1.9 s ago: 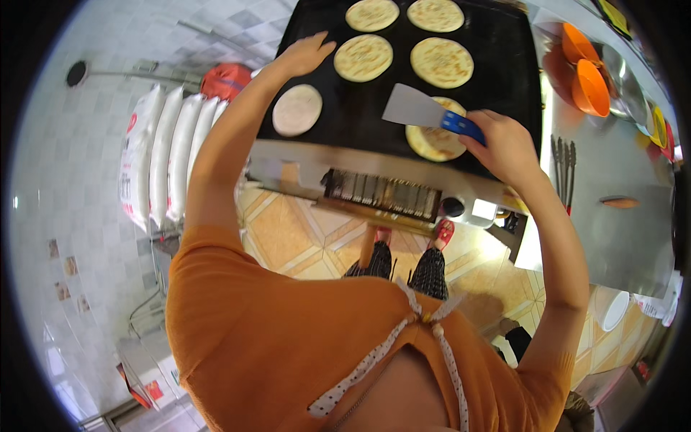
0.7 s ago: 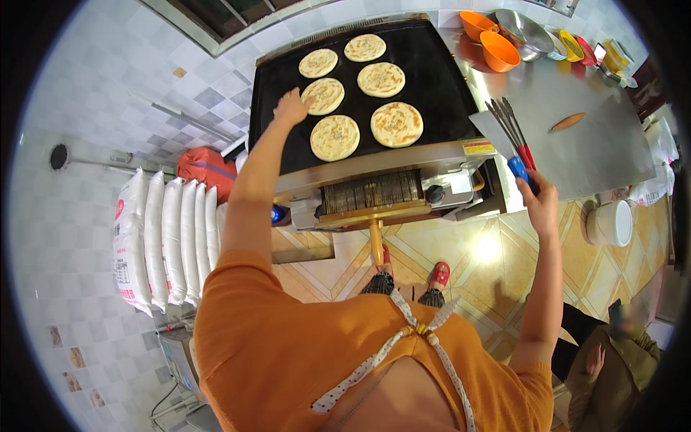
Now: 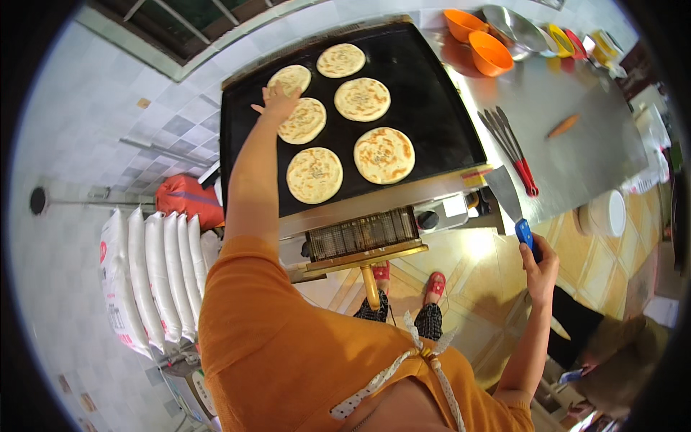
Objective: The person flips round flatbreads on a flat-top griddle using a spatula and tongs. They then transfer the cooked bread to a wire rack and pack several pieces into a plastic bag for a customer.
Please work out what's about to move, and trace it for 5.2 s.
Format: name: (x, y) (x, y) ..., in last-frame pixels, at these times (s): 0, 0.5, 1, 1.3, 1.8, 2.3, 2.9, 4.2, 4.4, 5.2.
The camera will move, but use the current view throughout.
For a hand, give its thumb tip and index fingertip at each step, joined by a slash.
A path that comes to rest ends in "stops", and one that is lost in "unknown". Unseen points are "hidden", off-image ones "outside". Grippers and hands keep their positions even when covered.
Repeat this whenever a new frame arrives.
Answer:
metal spatula with blue handle: (515, 213) (542, 180) (532, 149) (532, 149) (532, 149) (532, 149) (532, 149) (532, 149) (532, 149) hidden
wire rack oven drawer with wooden handle: (363, 244) (363, 244) (356, 222) (345, 208) (359, 241) (359, 241) hidden hidden hidden hidden
left hand: (298, 93)/(273, 85) (256, 251)/(237, 241) (367, 252)/(359, 261) (366, 232)/(352, 239) (340, 426)/(346, 388) unknown
right hand: (524, 243)/(528, 238) (542, 187)/(549, 190) (542, 249)/(542, 244) (512, 309)/(511, 310) unknown

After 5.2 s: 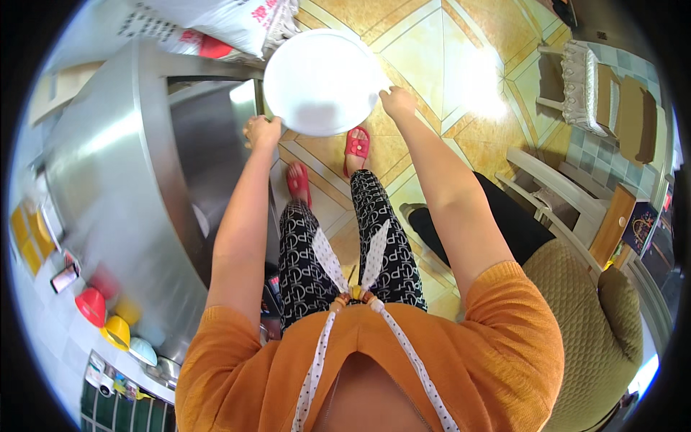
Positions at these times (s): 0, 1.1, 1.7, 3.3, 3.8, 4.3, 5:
round white bucket lid: (322, 82) (467, 130) (352, 121) (334, 88) stops
left hand: (278, 119)/(265, 121) (337, 97)/(336, 82) (291, 155)/(290, 144) outside unknown
right hand: (380, 93)/(390, 93) (470, 167)/(464, 166) (417, 138)/(418, 136) unknown

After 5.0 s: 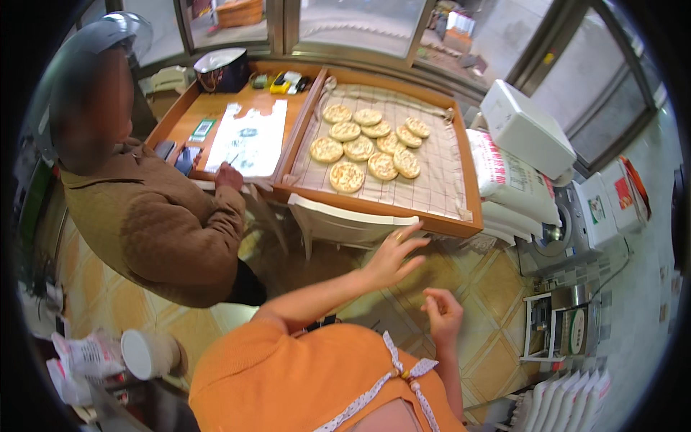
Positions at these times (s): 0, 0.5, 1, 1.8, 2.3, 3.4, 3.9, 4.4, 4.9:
clear plastic bag: (246, 151) (246, 151) (246, 151) (247, 155) (283, 122) (390, 132) (450, 165) (433, 236) (426, 311)
left hand: (418, 259)/(422, 241) (326, 131)/(319, 124) (265, 169)/(254, 162) (252, 159)/(251, 161) (272, 130)/(271, 134) (362, 133)/(359, 127) (415, 188)/(394, 165) (388, 270)/(365, 247) (371, 287)/(364, 288)
right hand: (427, 298)/(426, 291) (419, 198)/(415, 198) (354, 156)/(350, 156) (313, 148)/(310, 149) (298, 133)/(304, 140) (416, 181)/(409, 177) (421, 139)/(410, 146) (406, 199)/(399, 206) (381, 286)/(384, 271)

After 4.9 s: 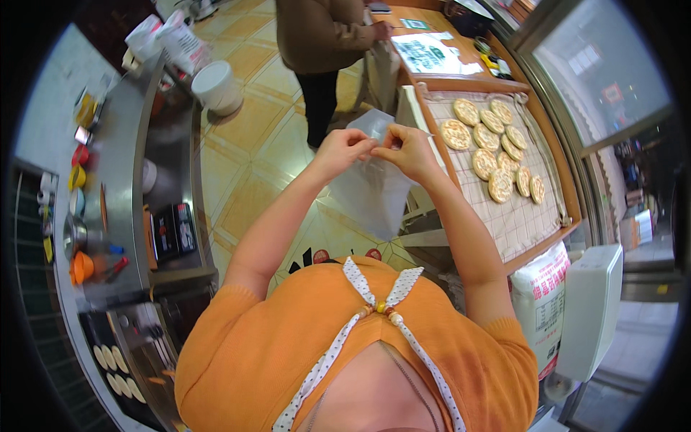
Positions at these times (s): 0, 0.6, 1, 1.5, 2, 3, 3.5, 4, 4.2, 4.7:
metal tongs with red handles: (110, 272) (110, 272) (110, 272) (110, 272) (110, 272) (171, 199) (419, 186) (512, 239) (508, 230) (536, 219)
clear plastic bag: (370, 178) (273, 158) (286, 202) (244, 229) (207, 287) (188, 252) (395, 153) (493, 98) (520, 93) (541, 128)
round browned flatbread: (500, 186) (500, 186) (500, 186) (500, 186) (500, 186) (500, 186) (500, 186) (500, 186) (500, 186) (537, 189)
left hand: (372, 143)/(369, 144) (285, 190)/(283, 189) (284, 206)/(278, 205) (201, 245)/(196, 233) (192, 326)/(191, 323) (202, 252)/(202, 246) (357, 81)/(348, 68) (488, 3)/(500, 4) (512, 23)/(525, 24) (521, 92)/(530, 94)
right hand: (377, 150)/(393, 150) (303, 165)/(312, 163) (302, 174)/(298, 175) (293, 218)/(273, 204) (243, 238)/(231, 240) (207, 231)/(209, 224) (390, 227)/(396, 220) (503, 248)/(493, 254) (496, 240)/(486, 247) (519, 229)/(510, 233)

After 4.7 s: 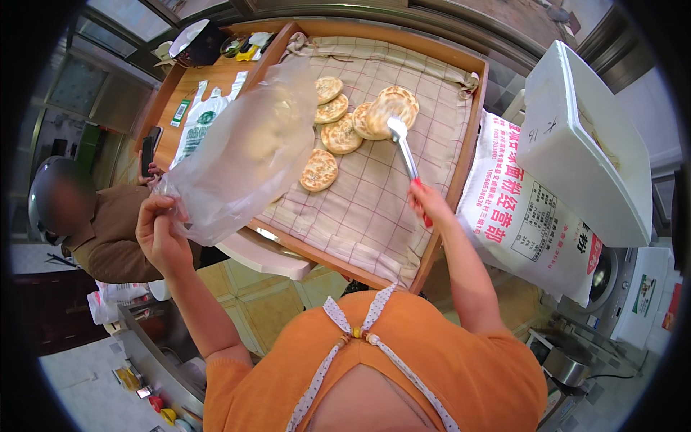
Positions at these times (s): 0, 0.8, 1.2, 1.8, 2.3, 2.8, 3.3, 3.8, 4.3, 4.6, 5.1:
metal tongs with red handles: (409, 164) (413, 138) (425, 133) (368, 236) (396, 167) (355, 101) (368, 81) (365, 88) (377, 87) (348, 88) (403, 150)
clear plastic bag: (243, 151) (283, 184) (256, 175) (305, 228) (299, 227) (303, 219) (310, 210) (320, 206) (323, 199) (319, 211) (305, 210)
round browned flatbread: (389, 114) (405, 99) (388, 75) (318, 221) (318, 222) (317, 217) (321, 213) (326, 210) (326, 204) (322, 213) (318, 214)
round browned flatbread: (401, 99) (393, 106) (373, 72) (319, 230) (318, 233) (318, 224) hidden hidden hidden hidden (322, 229)
round browned flatbread: (367, 122) (367, 122) (367, 122) (367, 122) (372, 121) (324, 80) (321, 72) (319, 86) (323, 79) (310, 87) (347, 125)
round browned flatbread: (326, 89) (326, 89) (326, 89) (326, 89) (326, 89) (326, 89) (326, 89) (321, 93) (324, 87) (313, 95) hidden
left hand: (167, 214)/(167, 204) (193, 218)/(201, 208) (197, 192)/(201, 165) (239, 231)/(247, 209) (232, 240)/(225, 234) (250, 243)/(248, 240) (255, 243)/(251, 239) (261, 237)/(258, 234) (267, 232)/(263, 228) (273, 234)/(267, 228) (264, 179)/(256, 164)
right hand: (411, 183)/(409, 194) (416, 148)/(410, 161) (443, 176)/(445, 176) (410, 228)/(412, 224) (399, 174)/(393, 187) (361, 109)/(368, 120) (373, 82)/(382, 98) (369, 94)/(382, 104) (380, 94)/(393, 109) (357, 98)/(365, 108) (435, 189)/(443, 194)

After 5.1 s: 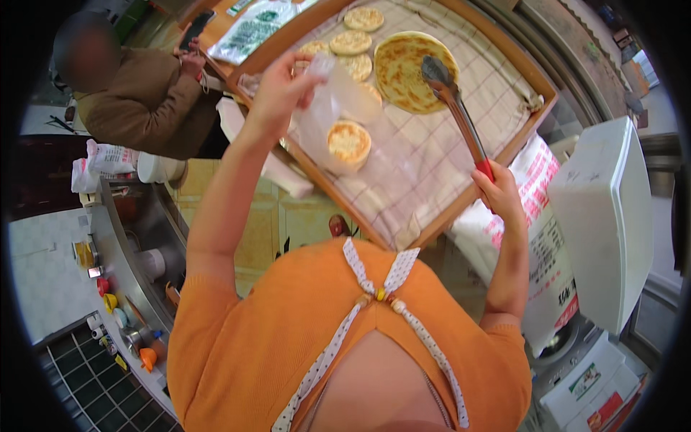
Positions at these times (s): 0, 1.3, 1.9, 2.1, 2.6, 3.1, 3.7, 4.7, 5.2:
metal tongs with red handles: (462, 119) (429, 75) (394, 62) (384, 60) (458, 137) (366, 148) (422, 120) (417, 129) (360, 135)
clear plastic bag: (345, 127) (344, 127) (341, 116) (337, 112) (334, 127) (311, 141) (338, 138) (326, 137) (307, 147)
round browned flatbread: (348, 143) (357, 126) (354, 115) (351, 112) (339, 135) (336, 160) (365, 151) (348, 152) (328, 160)
round browned flatbread: (345, 158) (363, 138) (361, 125) (359, 123) (346, 149) hidden hidden hidden hidden
round browned flatbread: (416, 72) (344, 104) (340, 84) (337, 80) (319, 118) (318, 149) (353, 140) (337, 148) hidden
round browned flatbread: hidden (339, 130) (340, 119) (339, 119) (329, 132) hidden hidden (341, 159) hidden
round browned flatbread: hidden (394, 48) (354, 30) (353, 32) (400, 84) (304, 124) (323, 132) (321, 131) hidden
round browned flatbread: (350, 43) (350, 43) (350, 43) (345, 47) (406, 74) (308, 137) (330, 147) (329, 146) hidden
round browned flatbread: (397, 83) (397, 83) (397, 83) (397, 83) (397, 83) (397, 83) (392, 75) (386, 81) (332, 138)
round browned flatbread: (358, 102) (358, 102) (358, 102) (358, 102) (358, 102) (358, 102) (358, 102) (385, 91) (332, 150)
left hand: (319, 79)/(316, 63) (280, 137)/(276, 121) (288, 126)/(285, 113) (287, 123)/(283, 108) (285, 95)/(279, 75) (270, 95)/(269, 70) (246, 152)/(242, 130) (265, 120)/(270, 72) (245, 155)/(287, 83)
right hand: (471, 170)/(475, 178) (435, 84)/(437, 97) (396, 66)/(406, 83) (391, 63)/(396, 77) (481, 167)/(491, 164) (412, 162)/(423, 160) (427, 135)/(425, 148) (435, 169)/(440, 177) (410, 149)/(416, 147)

